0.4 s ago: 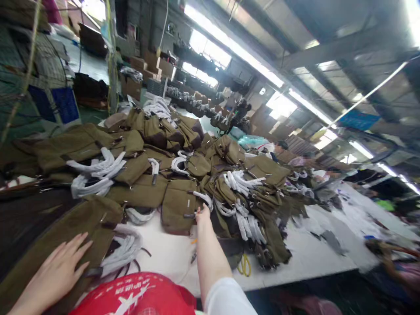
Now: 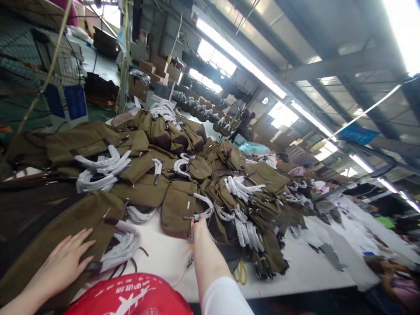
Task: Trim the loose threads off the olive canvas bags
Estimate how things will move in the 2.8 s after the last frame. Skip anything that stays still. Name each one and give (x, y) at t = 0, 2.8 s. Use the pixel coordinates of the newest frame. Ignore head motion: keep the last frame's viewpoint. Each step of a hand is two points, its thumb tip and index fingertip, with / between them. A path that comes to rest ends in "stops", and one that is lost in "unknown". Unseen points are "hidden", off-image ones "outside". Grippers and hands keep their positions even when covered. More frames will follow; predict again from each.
small olive canvas bag with wrapped handles: (179, 209) (144, 253)
left hand: (88, 256)/(93, 244) (144, 221)/(136, 239)
right hand: (196, 208)/(197, 209) (182, 226)/(180, 225)

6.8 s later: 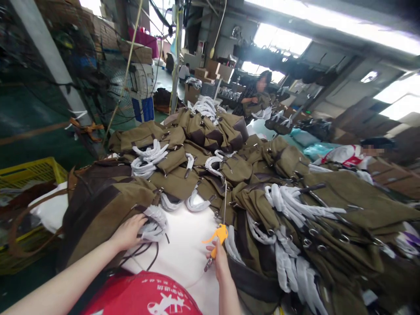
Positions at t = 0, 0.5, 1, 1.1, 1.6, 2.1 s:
small olive canvas bag with wrapped handles: (118, 213) (132, 198) stops
small olive canvas bag with wrapped handles: (178, 183) (178, 183) (178, 187) (178, 188) (193, 219) (173, 213)
orange air blow gun: (218, 238) (206, 239) (206, 239) (206, 239) hidden hidden
left hand: (140, 238)/(148, 221) (125, 196)/(126, 178) (129, 194)/(125, 176) (126, 193)/(126, 178) (130, 192)/(131, 178) (181, 238)/(187, 214)
right hand: (220, 238)/(211, 244) (193, 187)/(196, 185) (186, 165)/(187, 167) (189, 170)/(189, 172) (208, 210)/(206, 212) (193, 217)/(194, 217)

